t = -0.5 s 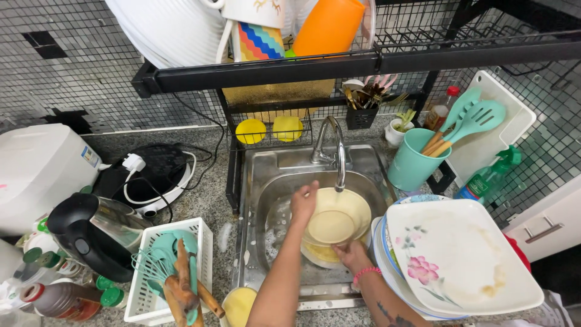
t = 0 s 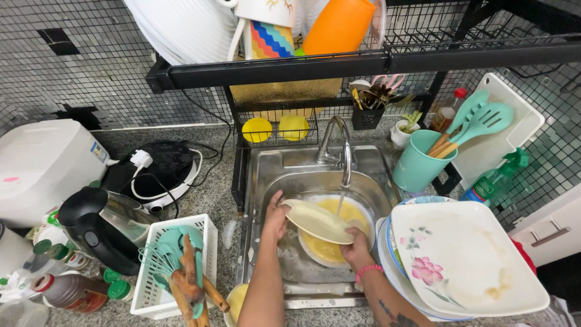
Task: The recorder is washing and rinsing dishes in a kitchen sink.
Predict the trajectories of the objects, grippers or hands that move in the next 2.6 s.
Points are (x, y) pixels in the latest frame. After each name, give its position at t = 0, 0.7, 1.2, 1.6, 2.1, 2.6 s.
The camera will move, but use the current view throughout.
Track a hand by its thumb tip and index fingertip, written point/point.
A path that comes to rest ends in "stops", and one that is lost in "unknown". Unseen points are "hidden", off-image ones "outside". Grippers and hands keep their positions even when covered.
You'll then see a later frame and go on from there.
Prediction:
cream round plate: (319, 222) (330, 208) (332, 209) (331, 210) (332, 214) (342, 223)
left hand: (289, 207)/(278, 191) (329, 219)/(322, 199) (347, 228)/(343, 213) (337, 242)/(346, 228) (326, 199)/(323, 190) (348, 207)/(349, 198)
right hand: (349, 227)/(347, 223) (359, 212)/(361, 205) (359, 217)/(361, 212) (358, 210)/(357, 206) (338, 194)/(338, 191) (349, 197)/(349, 194)

